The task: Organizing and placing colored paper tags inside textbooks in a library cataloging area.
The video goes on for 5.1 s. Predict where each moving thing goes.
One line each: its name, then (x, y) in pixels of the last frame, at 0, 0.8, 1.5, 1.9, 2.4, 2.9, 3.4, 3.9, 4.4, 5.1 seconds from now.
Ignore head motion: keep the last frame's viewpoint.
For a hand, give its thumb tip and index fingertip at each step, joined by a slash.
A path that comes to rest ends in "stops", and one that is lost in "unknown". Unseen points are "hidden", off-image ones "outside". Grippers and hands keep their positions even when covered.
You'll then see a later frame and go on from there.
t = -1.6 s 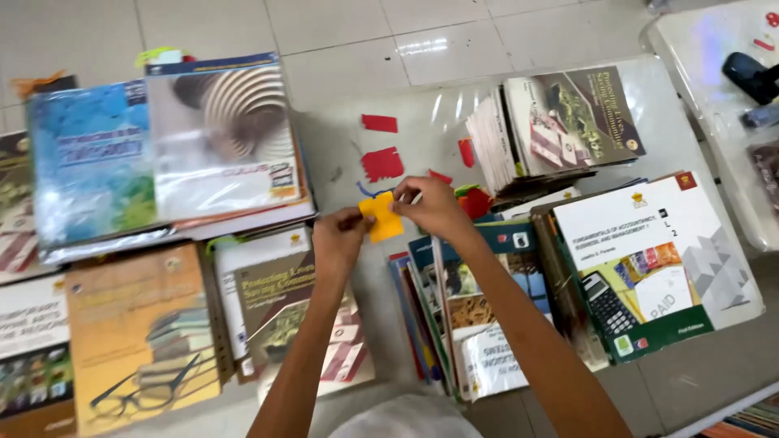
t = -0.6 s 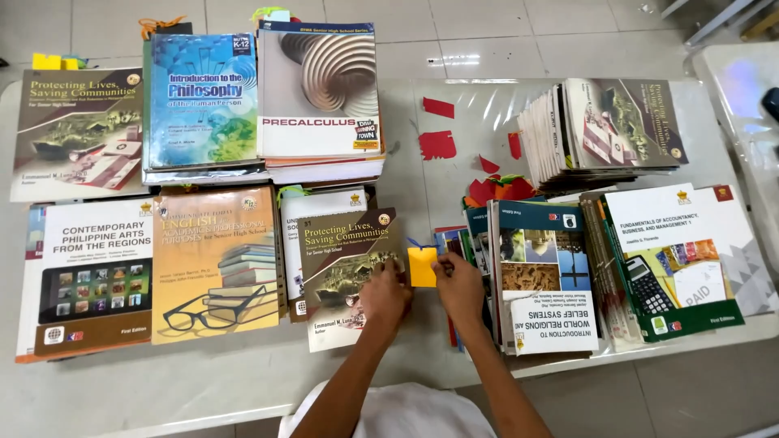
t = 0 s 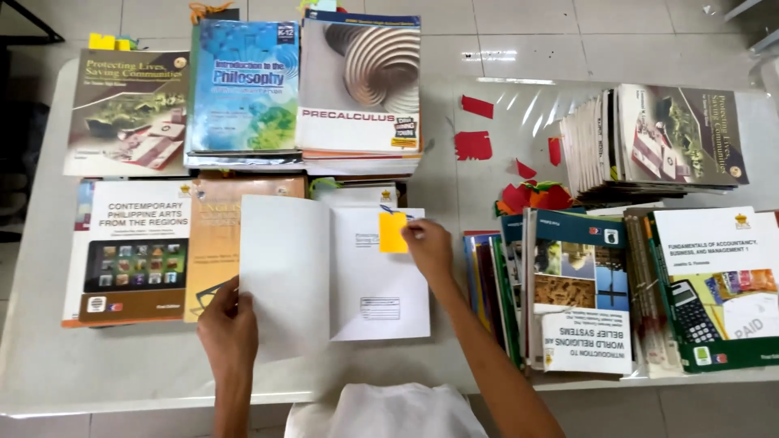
yellow paper tag with blue string: (393, 232) (347, 213) (349, 205) (349, 205) (348, 200) (341, 201) (356, 213) (341, 236) (284, 254) (112, 182)
Protecting Lives, Saving Communities textbook: (365, 271) (343, 274) (377, 275) (382, 273) (382, 273) (384, 274) (406, 284) (391, 313) (347, 326) (215, 258)
left hand: (247, 295)/(240, 278) (238, 288)/(237, 270) (421, 288)/(414, 274) (366, 252)/(371, 249) (331, 208)/(332, 209) (354, 276)/(330, 245) (342, 298)/(314, 262) (329, 343)/(320, 299) (274, 368)/(268, 323) (117, 295)/(118, 252)
right hand: (403, 231)/(406, 229) (351, 211)/(357, 210) (455, 260)/(449, 260) (419, 235)/(421, 233) (362, 205)/(361, 201) (412, 251)/(431, 235) (440, 305)/(446, 296) (412, 343)/(419, 337) (366, 350)/(371, 341) (211, 266)/(223, 257)

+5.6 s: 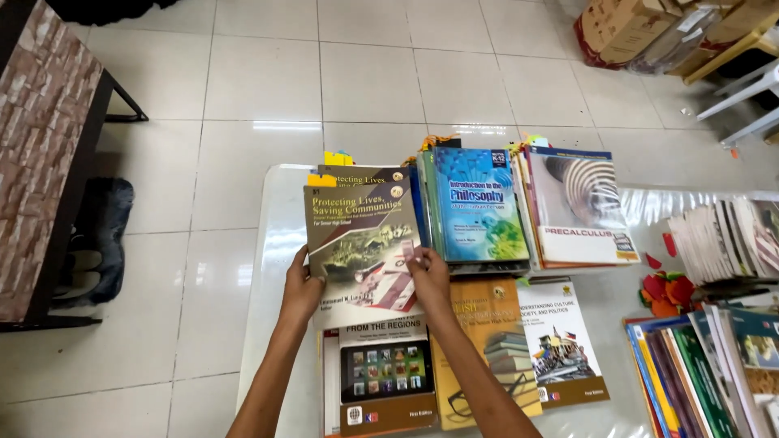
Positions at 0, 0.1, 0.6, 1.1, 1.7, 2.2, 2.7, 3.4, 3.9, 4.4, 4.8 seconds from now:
yellow paper tag with blue string: (321, 181) (325, 169) (330, 149) stops
Protecting Lives, Saving Communities textbook: (365, 249) (364, 241) (363, 223) (361, 211) (365, 217) stops
left hand: (318, 281)/(308, 245) (320, 266)/(311, 229) (316, 255)/(308, 218) (314, 269)/(292, 245) (314, 378)/(316, 356) (595, 427)/(588, 408) (769, 427)/(763, 416) outside outside outside outside
right hand: (408, 257)/(410, 251) (407, 247)/(410, 241) (378, 268)/(402, 237) (399, 275)/(410, 257) (568, 406)/(560, 397) outside outside outside outside outside outside

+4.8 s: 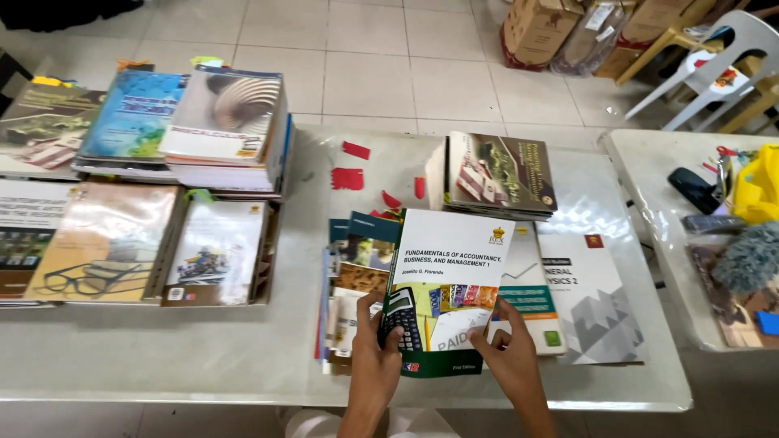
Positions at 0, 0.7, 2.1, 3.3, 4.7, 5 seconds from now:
Fundamentals of Accountancy textbook: (446, 293) (229, 311) (125, 286) (157, 278) (175, 283) (143, 286)
left hand: (396, 329)/(382, 297) (137, 351)/(122, 324) (21, 302)/(17, 274) (16, 289)/(25, 262) (19, 291)/(19, 267) outside
right hand: (471, 332)/(492, 301) (236, 315)/(257, 310) (68, 273)/(97, 274) (127, 268)/(143, 268) (145, 282)/(155, 269) (116, 282)/(131, 269)

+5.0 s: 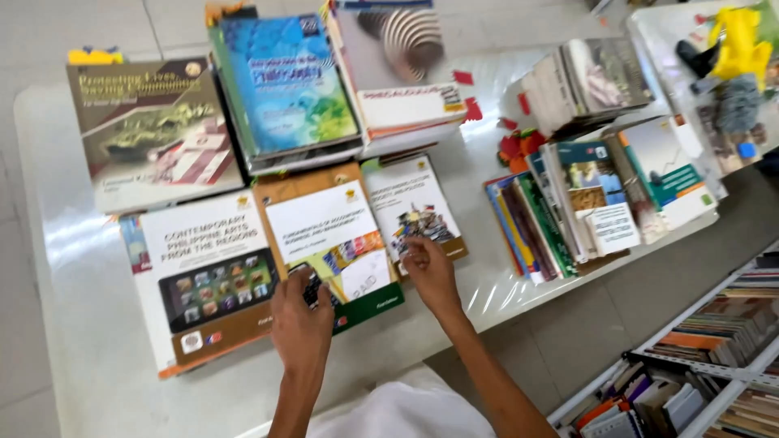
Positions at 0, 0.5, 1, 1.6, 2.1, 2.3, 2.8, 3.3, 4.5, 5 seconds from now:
Fundamentals of Accountancy textbook: (333, 258) (318, 253) stops
orange paper tag with green string: hidden hidden hidden hidden hidden hidden (558, 101) (569, 129) (433, 253) (415, 247)
left hand: (324, 285)/(306, 268) (467, 253)/(464, 246) (551, 186)/(546, 182) (546, 118)/(542, 118) (524, 132)/(515, 132) (525, 134)/(514, 131) (538, 101)/(535, 100) (547, 130)/(540, 132) (416, 253)/(410, 253) (395, 249)/(390, 252)
right hand: (404, 259)/(407, 243) (533, 215)/(528, 211) (660, 128)/(655, 125) (579, 100)/(575, 99) (548, 114)/(541, 111) (546, 116)/(540, 112) (542, 109)/(542, 104) (554, 132)/(553, 128) (426, 250)/(425, 251) (418, 244)/(417, 244)

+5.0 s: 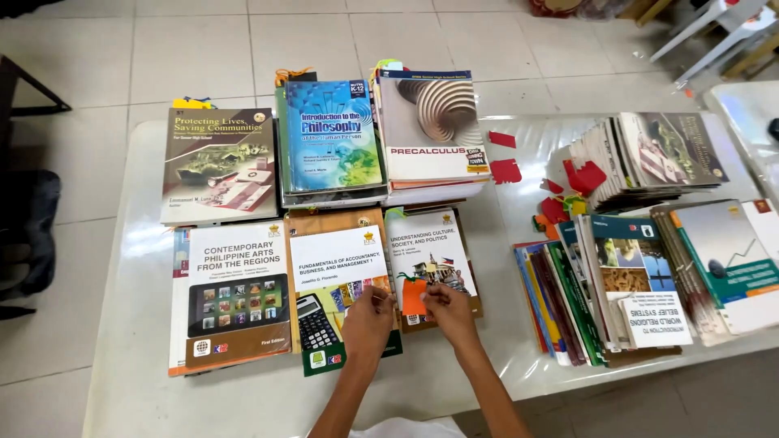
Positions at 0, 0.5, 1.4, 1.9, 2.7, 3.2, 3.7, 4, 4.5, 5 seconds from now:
Fundamentals of Accountancy textbook: (344, 299) (343, 300) (347, 302) (353, 295) (358, 290) (358, 290) (342, 306) (304, 328) (261, 279) (266, 281)
orange paper tag with green string: (414, 297) (423, 306) (297, 225) (296, 222) (294, 218) (293, 218) (290, 227) (236, 253) (196, 205) (206, 218)
left hand: (391, 296)/(388, 298) (372, 305)/(361, 295) (219, 322)/(220, 307) (255, 303)/(254, 286) (306, 307)/(285, 269) (298, 307)/(284, 295) (274, 322)/(266, 296) (240, 350)/(231, 329) (202, 295)/(183, 272) (213, 311)/(193, 289)
right hand: (423, 296)/(423, 296) (434, 305)/(434, 306) (314, 225)/(318, 222) (332, 220)/(337, 218) (380, 282)/(394, 276) (365, 291)/(392, 272) (344, 305)/(365, 282) (318, 317)/(331, 299) (273, 293)/(278, 259) (275, 320)/(284, 282)

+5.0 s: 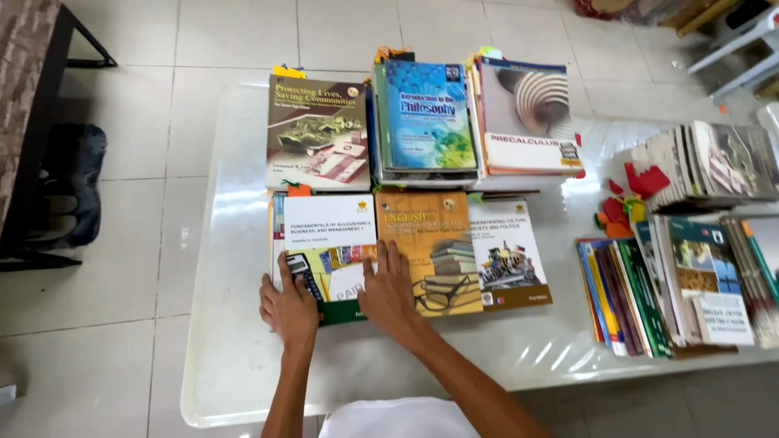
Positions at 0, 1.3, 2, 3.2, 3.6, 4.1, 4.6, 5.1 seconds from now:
Fundamentals of Accountancy textbook: (332, 258) hidden hidden hidden hidden hidden (364, 257) (364, 257)
General Physics 2 textbook: hidden outside outside outside outside outside outside (686, 330)
left hand: (300, 282)/(282, 259) (562, 361)/(563, 352) (688, 276)/(686, 272) outside outside outside outside/(760, 284) (676, 343)/(652, 316)
right hand: (363, 295)/(372, 260) (651, 405)/(640, 403) outside outside outside outside outside (733, 328)/(717, 312)

